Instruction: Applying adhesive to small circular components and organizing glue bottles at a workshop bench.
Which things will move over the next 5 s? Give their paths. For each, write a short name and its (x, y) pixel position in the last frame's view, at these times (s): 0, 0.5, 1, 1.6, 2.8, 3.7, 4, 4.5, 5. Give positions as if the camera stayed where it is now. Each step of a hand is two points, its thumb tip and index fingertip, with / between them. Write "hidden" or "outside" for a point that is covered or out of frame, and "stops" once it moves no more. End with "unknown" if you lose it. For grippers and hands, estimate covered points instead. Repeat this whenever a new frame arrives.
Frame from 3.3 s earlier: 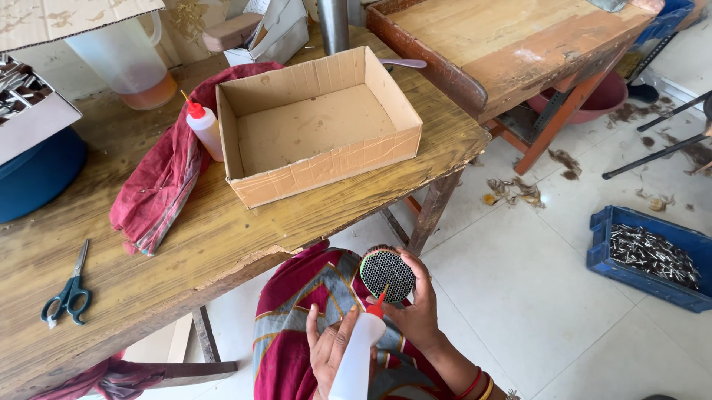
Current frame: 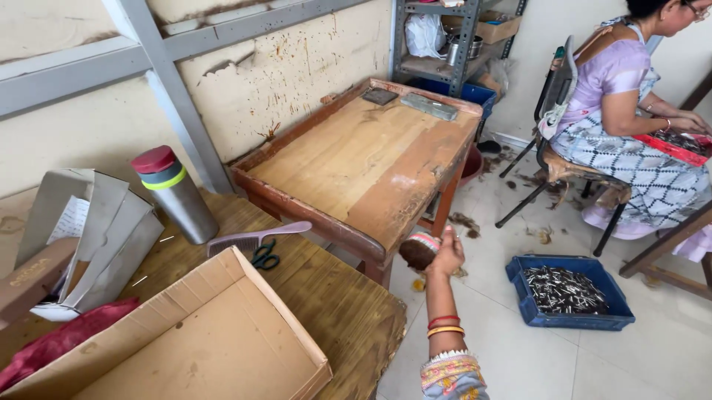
round banded bundle of brush tips: (421, 250) (367, 222) (367, 245) stops
dark red cloth: (61, 339) (61, 339) (61, 339) (61, 339) (61, 339) outside outside outside outside
right hand: (448, 225)/(449, 223) (355, 217)/(359, 201) outside outside outside outside outside outside outside

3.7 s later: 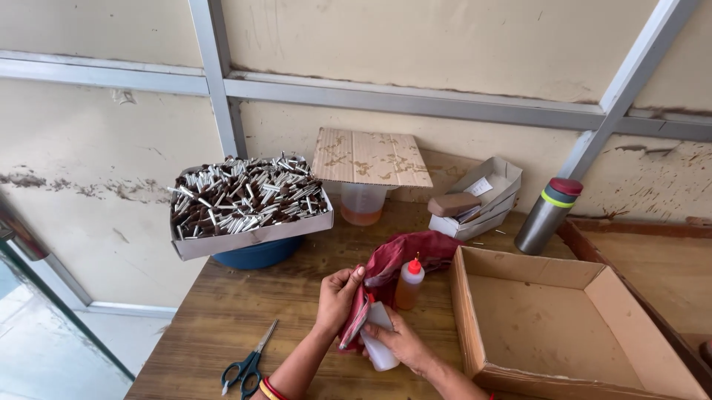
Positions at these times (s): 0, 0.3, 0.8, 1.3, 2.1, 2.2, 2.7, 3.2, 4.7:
nearly empty translucent squeeze bottle: (378, 337) (388, 331) (380, 352) (401, 326) (386, 345) (387, 347) (384, 344) (384, 350) (384, 350)
red nozzle cap: (369, 298) (379, 293) (372, 316) (374, 314) (376, 310) (375, 311) (389, 326) (389, 333) (389, 333)
red-capped squeeze bottle of amber glue: (409, 284) (409, 284) (409, 284) (409, 284) (409, 284) (409, 284) (409, 284) (409, 284) (352, 293)
dark red cloth: (378, 272) (359, 271) (379, 272) stops
left hand: (361, 270)/(363, 286) (328, 255)/(329, 265) (360, 296)/(362, 299) (387, 285)/(393, 287) (370, 285)/(370, 295) (367, 282)/(364, 295) (369, 289)/(371, 281) (368, 292)/(372, 284) (365, 295)/(351, 274)
right hand: (365, 325)/(362, 320) (376, 328)/(372, 318) (365, 347)/(366, 335) (410, 348)/(411, 329) (375, 339)/(370, 325) (375, 340)/(369, 327) (372, 349)/(377, 311) (417, 262)/(414, 245) (380, 253)/(374, 246)

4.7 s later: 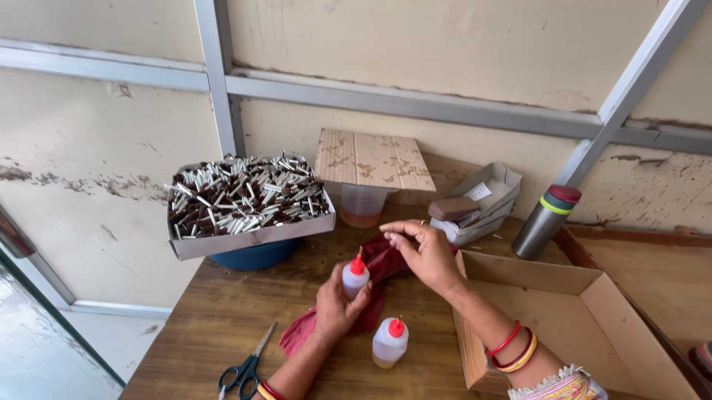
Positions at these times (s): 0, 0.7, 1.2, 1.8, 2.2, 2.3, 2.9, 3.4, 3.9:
nearly empty translucent squeeze bottle: (388, 344) (388, 344) (388, 344) (391, 308) (388, 301) (389, 304) (389, 311) (394, 305) (409, 328)
red nozzle cap: (396, 328) (396, 328) (396, 328) (407, 287) (401, 286) (402, 289) (403, 299) (406, 298) (414, 302)
red-capped squeeze bottle of amber glue: (355, 281) (321, 266) (335, 265) (342, 275) stops
dark red cloth: (373, 278) (374, 262) (470, 221) (486, 221) stops
left hand: (370, 283)/(356, 263) (341, 261)/(321, 248) (353, 263)/(331, 249) (358, 274)/(333, 240) (404, 316)/(384, 268) (406, 319)/(388, 272) (409, 331)/(393, 290) (408, 329)/(389, 283) (412, 330)/(403, 317)
right hand: (387, 242)/(381, 235) (407, 227)/(395, 221) (484, 235)/(480, 208) (401, 297)/(405, 285) (395, 300)/(399, 282) (398, 303)/(402, 282) (399, 312)/(401, 292) (402, 311)/(405, 292) (411, 312)/(413, 297)

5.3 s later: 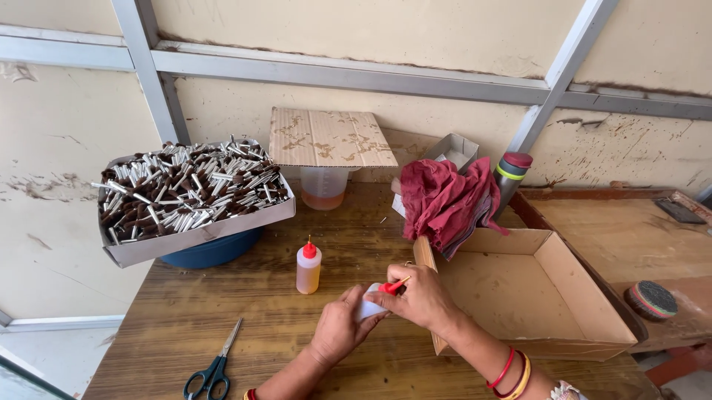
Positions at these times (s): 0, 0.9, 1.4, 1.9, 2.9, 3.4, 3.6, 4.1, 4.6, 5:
nearly empty translucent squeeze bottle: (370, 304) (370, 321) (366, 320) (365, 321) (366, 301) (372, 295) (376, 291) (374, 302) stops
red nozzle cap: (389, 288) (400, 283) (400, 279) (402, 275) (407, 340) stops
left hand: (386, 313)/(371, 292) (376, 310)/(387, 305) (368, 308)/(380, 307) (369, 311)/(380, 304) (356, 292)/(352, 267) (346, 286)/(350, 289) (358, 296)/(363, 282) (365, 306)/(359, 288) (367, 308)/(364, 282) (369, 310)/(365, 291)
right hand: (371, 291)/(399, 289) (389, 295)/(381, 283) (384, 291)/(382, 247) (388, 277)/(395, 236) (358, 314)/(360, 286) (365, 307)/(371, 276) (368, 302)/(376, 271) (367, 312)/(363, 290) (367, 313)/(368, 283) (368, 310)/(369, 280)

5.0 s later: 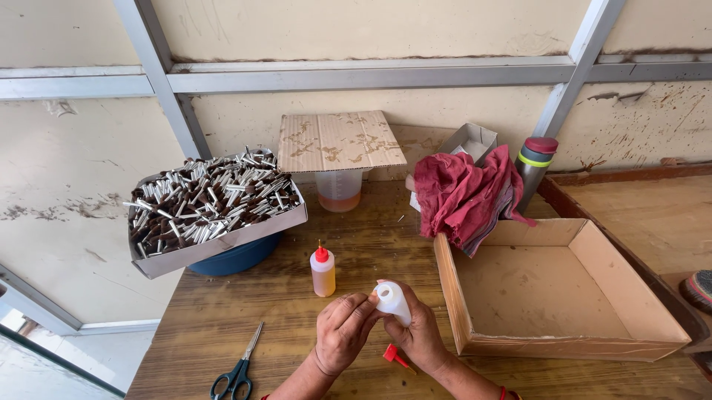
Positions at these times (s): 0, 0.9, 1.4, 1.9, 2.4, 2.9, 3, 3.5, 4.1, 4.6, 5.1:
nearly empty translucent squeeze bottle: (393, 303) (397, 337) (387, 327) (405, 298) (401, 299) (404, 292) (402, 293) stops
left hand: (381, 312)/(375, 294) (387, 340)/(401, 315) (394, 332)/(400, 312) (381, 307)/(380, 291) (375, 304)/(373, 297) (372, 302)/(368, 303) (373, 298)/(370, 294) (374, 302)/(368, 293) (381, 305)/(383, 296) (374, 305)/(377, 293) (375, 303)/(373, 290)
right hand: (383, 313)/(382, 282) (395, 357)/(384, 345) (380, 348)/(372, 324) (391, 307)/(391, 291) (393, 308)/(394, 280) (395, 300)/(401, 273) (396, 303)/(399, 275) (392, 306)/(393, 278) (387, 304)/(392, 284) (392, 304)/(398, 277) (391, 304)/(397, 278)

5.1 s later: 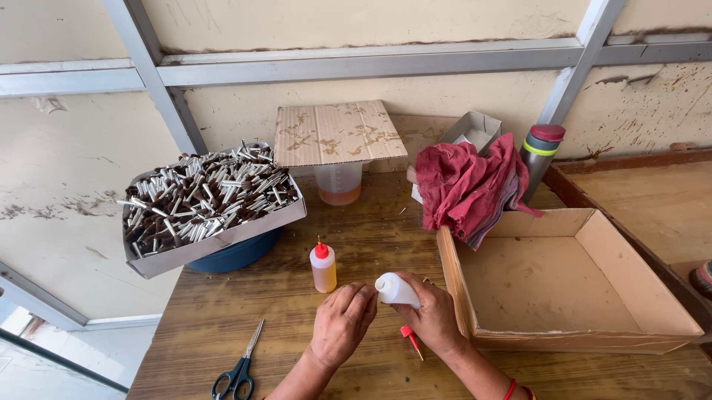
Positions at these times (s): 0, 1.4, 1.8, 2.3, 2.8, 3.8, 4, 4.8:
left hand: (375, 301)/(372, 288) (371, 298)/(365, 290) (356, 288)/(350, 279) (371, 301)/(370, 295) (368, 302)/(377, 291) (366, 305)/(379, 290) (365, 305)/(377, 291) (337, 293)/(337, 291)
right hand: (391, 301)/(397, 274) (392, 303)/(391, 272) (383, 304)/(390, 279) (384, 301)/(390, 275) (380, 309)/(386, 280) (382, 308)/(389, 283) (381, 309)/(389, 286) (384, 307)/(382, 295)

